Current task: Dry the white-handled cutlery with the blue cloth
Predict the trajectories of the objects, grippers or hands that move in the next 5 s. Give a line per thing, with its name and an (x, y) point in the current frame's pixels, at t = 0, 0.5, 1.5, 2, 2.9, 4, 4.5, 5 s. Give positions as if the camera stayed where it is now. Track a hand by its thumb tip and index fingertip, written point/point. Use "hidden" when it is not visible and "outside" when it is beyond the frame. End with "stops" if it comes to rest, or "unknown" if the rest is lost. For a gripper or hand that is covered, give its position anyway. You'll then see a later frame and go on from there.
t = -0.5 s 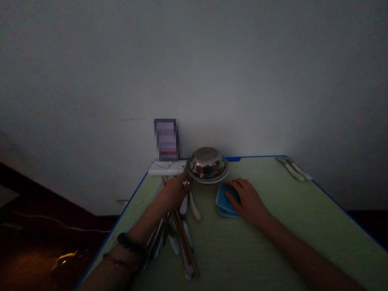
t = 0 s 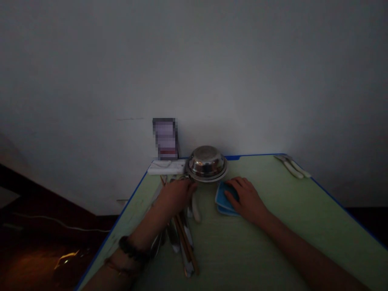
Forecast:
white-handled fork: (194, 203) (195, 205) (224, 213) (234, 200) (240, 193) (248, 198) stops
blue cloth: (227, 199) (230, 199) (276, 191) (263, 177) hidden (253, 180) stops
left hand: (192, 194)/(190, 188) (198, 198)/(197, 191) (228, 199)/(232, 207) (236, 195)/(239, 203) (241, 198)/(235, 204) (249, 204)/(250, 210) (249, 203)/(250, 206) (250, 206)/(248, 212)
right hand: (227, 192)/(225, 185) (226, 215)/(226, 189) (277, 175)/(280, 180) (268, 174)/(262, 173) unknown

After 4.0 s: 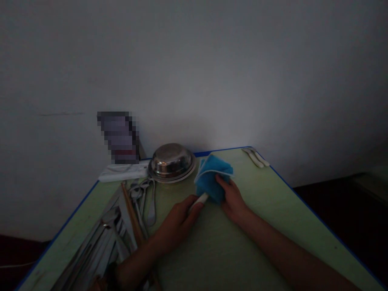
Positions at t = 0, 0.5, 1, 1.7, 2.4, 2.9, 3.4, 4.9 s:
white-handled fork: (204, 198) (201, 199) (203, 198) (205, 199) (204, 197) (202, 188) (205, 186) (199, 184)
blue cloth: (213, 178) (210, 183) (212, 181) (214, 178) (212, 178) (214, 172) (220, 173) (222, 176)
left hand: (203, 205)/(205, 211) (202, 204)/(206, 206) (204, 207)/(204, 214) (203, 206)/(206, 213) (204, 207)/(206, 214) (198, 197)/(202, 200) (197, 198)/(200, 196) (193, 196)/(195, 207)
right hand: (215, 176)/(213, 173) (211, 180)/(208, 179) unknown

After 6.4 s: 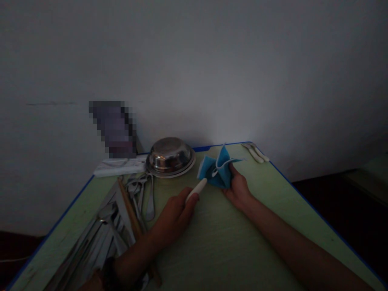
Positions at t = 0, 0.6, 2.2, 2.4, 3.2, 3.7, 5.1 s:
left hand: (198, 195)/(198, 204) (203, 202)/(203, 205) (203, 201)/(201, 208) (202, 201)/(200, 208) (196, 208)/(199, 196) (198, 206)/(196, 221) (193, 203)/(192, 224)
right hand: (225, 164)/(221, 164) (213, 172)/(212, 169) unknown

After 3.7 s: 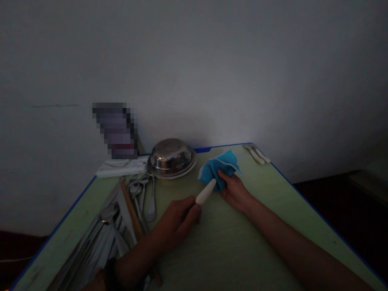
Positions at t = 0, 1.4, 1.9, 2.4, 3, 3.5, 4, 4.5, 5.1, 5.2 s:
left hand: (199, 207)/(197, 221) (195, 204)/(194, 224) (194, 209)/(191, 229) (198, 212)/(198, 230) (201, 213)/(198, 231) (202, 213)/(198, 230) (201, 217)/(200, 230) stops

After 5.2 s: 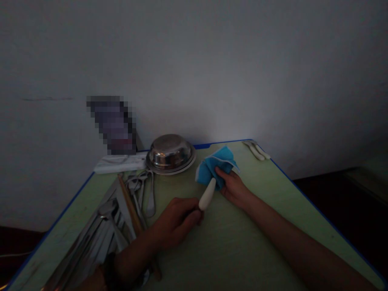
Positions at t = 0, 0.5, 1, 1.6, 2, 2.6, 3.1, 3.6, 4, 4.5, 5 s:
white-handled fork: (212, 185) (212, 185) (212, 185) (212, 187) (211, 187) (212, 188) (212, 188) (212, 187) (212, 188) (211, 187) (202, 189)
left hand: (200, 212)/(198, 225) (201, 212)/(198, 226) (202, 213)/(197, 226) (202, 217)/(199, 225) (203, 215)/(198, 226) (201, 220)/(200, 227) (203, 218)/(196, 226) (202, 219)/(198, 226) (204, 217)/(198, 226) (204, 211)/(196, 219) (200, 197)/(199, 200)

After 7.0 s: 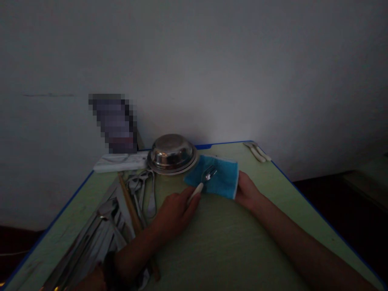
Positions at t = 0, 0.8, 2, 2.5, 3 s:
white-handled fork: (201, 185) (211, 187) (209, 188) (208, 188) (207, 183)
left hand: (200, 196)/(199, 201) (207, 201)/(202, 214) (201, 197)/(199, 213) (203, 198)/(201, 213) (191, 185)/(196, 183)
right hand: (223, 165)/(214, 164) (221, 166)/(219, 167) (217, 181)/(213, 171) (219, 167)/(216, 171) (217, 179)/(214, 173)

